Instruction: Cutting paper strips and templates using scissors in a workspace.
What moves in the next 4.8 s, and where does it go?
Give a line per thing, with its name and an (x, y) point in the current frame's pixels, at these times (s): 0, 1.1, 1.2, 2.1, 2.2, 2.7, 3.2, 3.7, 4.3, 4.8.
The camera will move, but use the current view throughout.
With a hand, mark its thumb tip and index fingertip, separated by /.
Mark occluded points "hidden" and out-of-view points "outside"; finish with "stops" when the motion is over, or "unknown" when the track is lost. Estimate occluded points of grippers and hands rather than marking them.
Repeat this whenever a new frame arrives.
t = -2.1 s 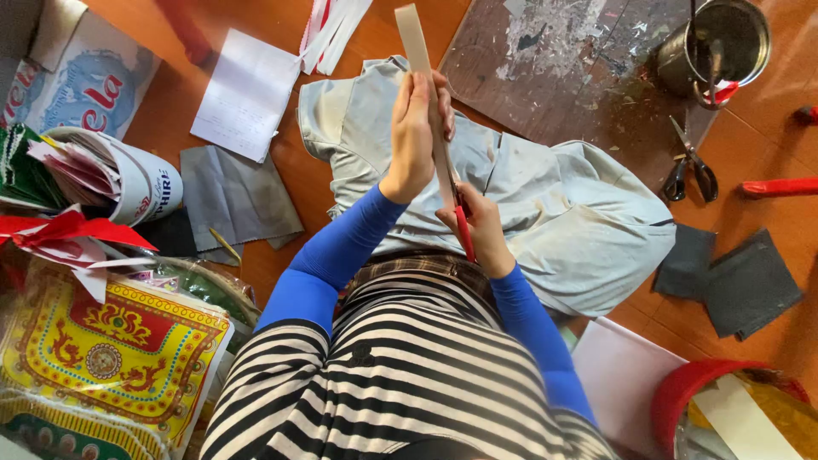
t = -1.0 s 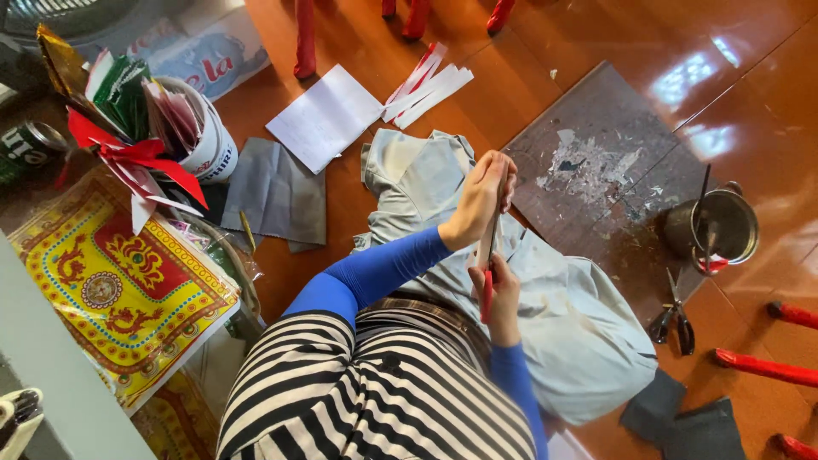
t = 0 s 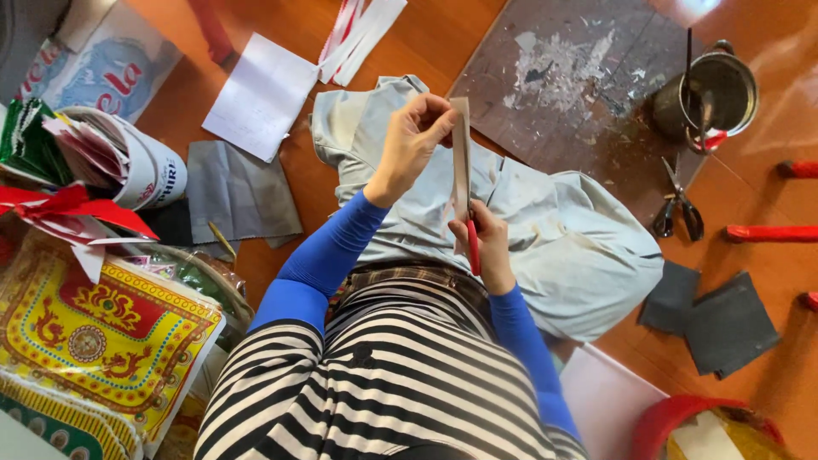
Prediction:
red-handled scissors: (468, 208) (505, 192) (511, 190) (458, 202) (458, 201) (461, 202) (462, 204) (466, 203) (468, 208) (476, 210)
folded white paper strip: (461, 160) (500, 153) (505, 156) (448, 98) (449, 99) (452, 110) (459, 126) (460, 128) (463, 135) (474, 143)
left hand: (454, 113)/(455, 116) (470, 179)/(470, 191) (464, 190)/(463, 205) (445, 75)/(460, 90) (446, 78)/(461, 92) (442, 78)/(457, 94) (442, 84)/(464, 109) (452, 82)/(463, 103) (450, 77)/(461, 99) (457, 87)/(478, 106)
right hand: (450, 220)/(460, 211) (490, 201)/(485, 188) (500, 199)/(491, 186) (443, 218)/(446, 198) (441, 217)/(445, 198) (442, 213)/(455, 206) (443, 211)/(458, 206) (445, 213)/(461, 204) (448, 219)/(468, 210) (456, 211)/(472, 213)

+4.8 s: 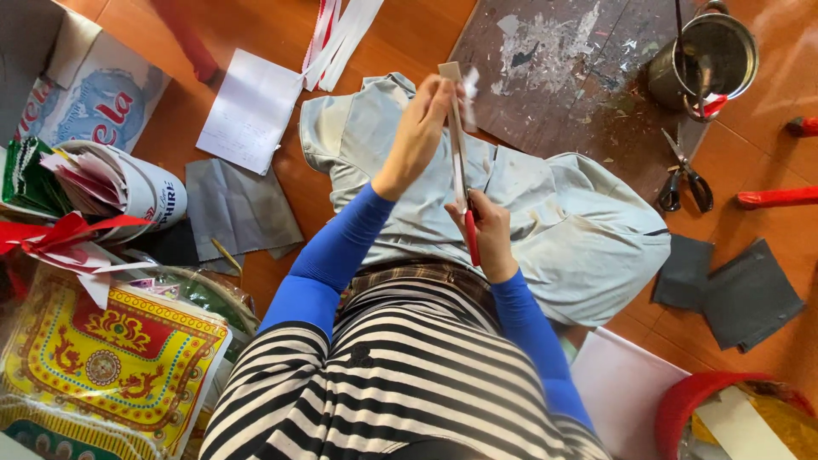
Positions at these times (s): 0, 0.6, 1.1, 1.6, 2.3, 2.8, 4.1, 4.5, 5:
red-handled scissors: (467, 201) (473, 203) (476, 203) (564, 216) (568, 146) (516, 209) (545, 187) (545, 193) (555, 199)
folded white paper strip: (456, 134) (474, 161) (471, 166) (462, 132) (461, 124) (333, 99) hidden hidden (311, 79)
grey patterned sheet: (242, 207) (242, 207) (242, 207) (242, 207) (242, 207) (242, 207) (100, 289) outside (249, 376)
left hand: (432, 79)/(457, 96) (463, 121)/(464, 124) (459, 125)/(460, 128) (442, 132)/(441, 131) (417, 146)/(426, 139) (323, 120)/(319, 118) (202, 235)/(201, 231) (171, 220)/(178, 225) (326, 218)/(333, 217)
right hand: (446, 204)/(464, 205) (452, 202)/(463, 190) (455, 202)/(470, 193) (541, 224)/(546, 214) (537, 160)/(549, 151) (502, 226)/(505, 214) (527, 206)/(532, 203) (529, 203)/(532, 198) (446, 214)/(459, 188)

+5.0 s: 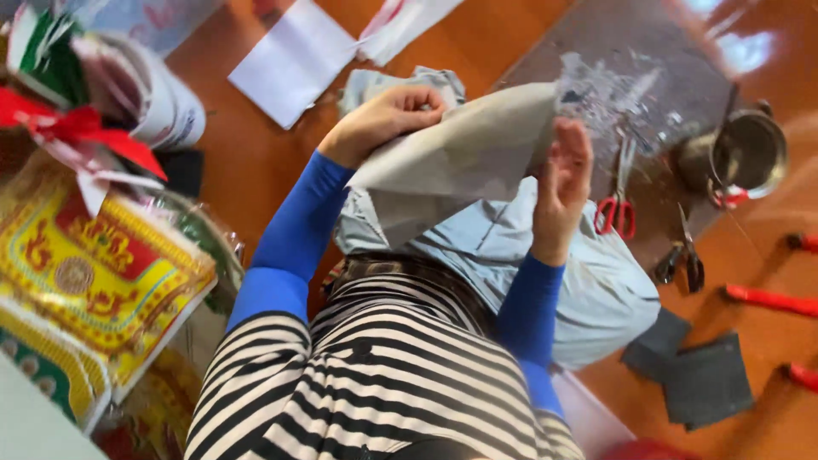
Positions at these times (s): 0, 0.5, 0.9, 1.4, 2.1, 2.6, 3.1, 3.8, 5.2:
grey patterned sheet: (460, 156) (491, 180) (489, 193) (483, 201) (494, 216) (508, 210) (524, 138) (559, 162) (579, 112)
left hand: (441, 119)/(445, 122) (451, 100)/(475, 100) (484, 224)/(535, 161) (493, 141)/(501, 135) (511, 174)/(512, 175) (469, 159)/(479, 154) (496, 68)/(506, 62) (518, 40)/(509, 71) (513, 123)/(502, 130)
right hand: (555, 151)/(580, 127) (559, 162)/(558, 154) (553, 161)/(547, 159) (540, 181)/(559, 162) (536, 162)/(547, 165) (593, 168)/(594, 177) (569, 195)/(571, 177) (634, 154)/(633, 154) (576, 172)/(574, 181)

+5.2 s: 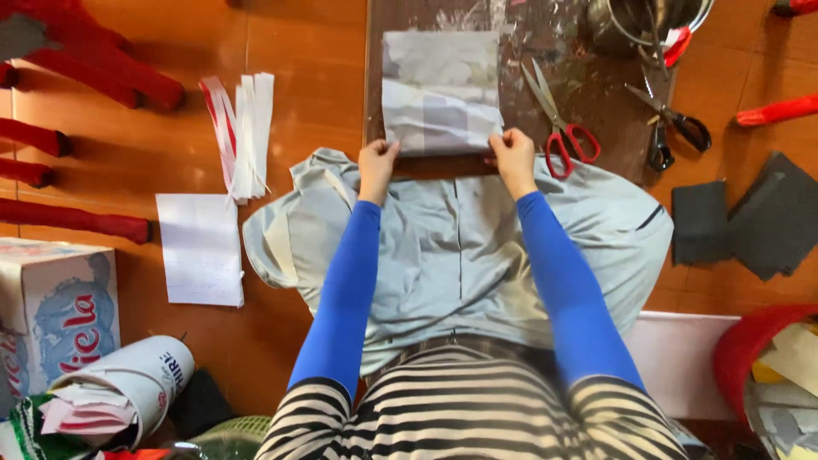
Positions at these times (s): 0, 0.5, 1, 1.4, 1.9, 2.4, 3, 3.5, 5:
grey patterned sheet: (441, 96) (442, 97) (446, 103) (446, 106) (444, 104) (444, 107) (448, 119) (446, 126) (441, 131)
left hand: (399, 139)/(396, 152) (400, 139)/(392, 151) (403, 148)/(391, 151) (404, 147)/(393, 154) (430, 151)/(427, 121) (433, 157)/(424, 125) (421, 165)/(424, 128) (436, 200)/(426, 130) (418, 181)/(428, 165)
right hand: (490, 131)/(496, 141) (490, 141)/(495, 150) (488, 154)/(500, 127) (494, 152)/(495, 129) (493, 152)/(496, 128) (493, 153)/(494, 129) (431, 147)/(424, 123) (471, 140)/(473, 107) (490, 164)/(481, 157)

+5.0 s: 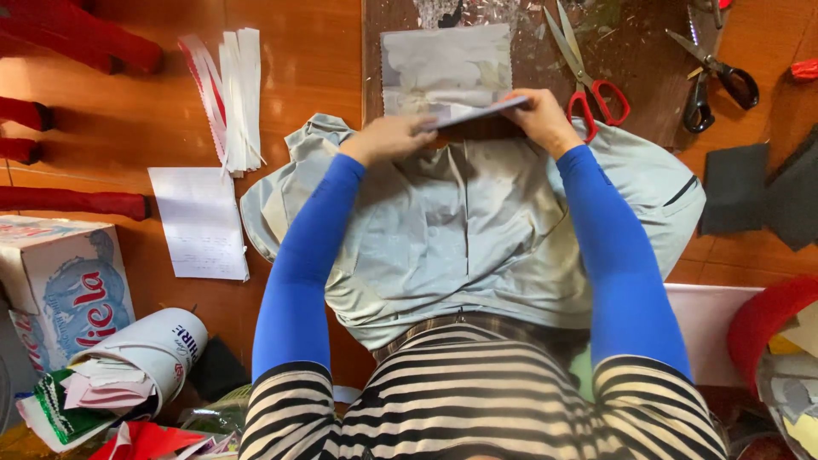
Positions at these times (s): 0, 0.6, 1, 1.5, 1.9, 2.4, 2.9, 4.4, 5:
left hand: (423, 138)/(434, 119) (395, 88)/(389, 102) (393, 91)/(390, 100) (398, 92)/(374, 76) (442, 99)/(430, 61) (444, 99)/(430, 57) (439, 99)/(426, 58) (393, 88)/(395, 40) (414, 118)/(420, 95)
right hand: (503, 116)/(493, 109) (497, 88)/(530, 42) (498, 93)/(492, 72) (506, 101)/(491, 67) (504, 100)/(493, 66) (504, 100)/(494, 64) (449, 88)/(450, 52) (442, 111)/(423, 82) (460, 124)/(442, 103)

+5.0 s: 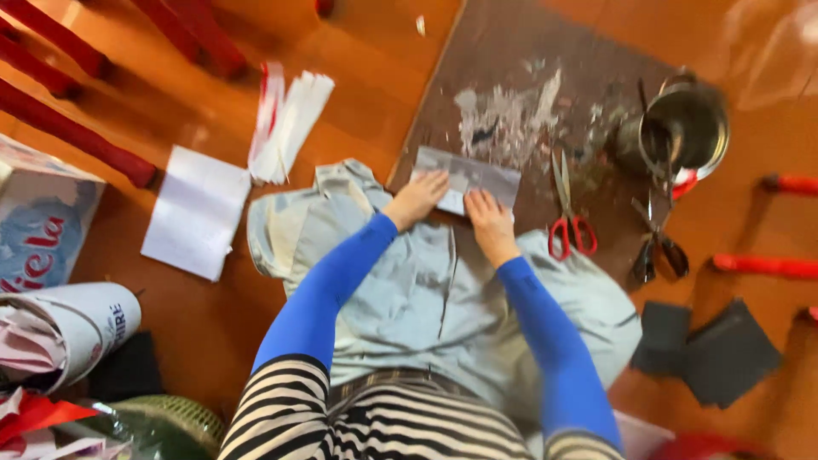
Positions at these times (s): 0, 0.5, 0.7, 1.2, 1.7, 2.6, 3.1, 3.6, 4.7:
grey patterned sheet: (467, 183) (461, 204) (476, 203) (469, 194) (470, 201) (467, 197) stops
left hand: (437, 199)/(448, 183) (417, 209)/(428, 200) (426, 202)/(429, 196) (425, 206)/(420, 207) (433, 220)/(441, 191) (424, 200)/(416, 200) (425, 199)/(422, 185) (435, 220)/(444, 201) (435, 219)/(444, 199)
right hand: (476, 216)/(467, 195) (512, 226)/(505, 217) (528, 207)/(526, 208) (465, 230)/(462, 217) (468, 228)/(464, 216) (500, 212)/(508, 212) (500, 211)/(514, 198) (498, 212)/(494, 192) (498, 217)/(498, 213)

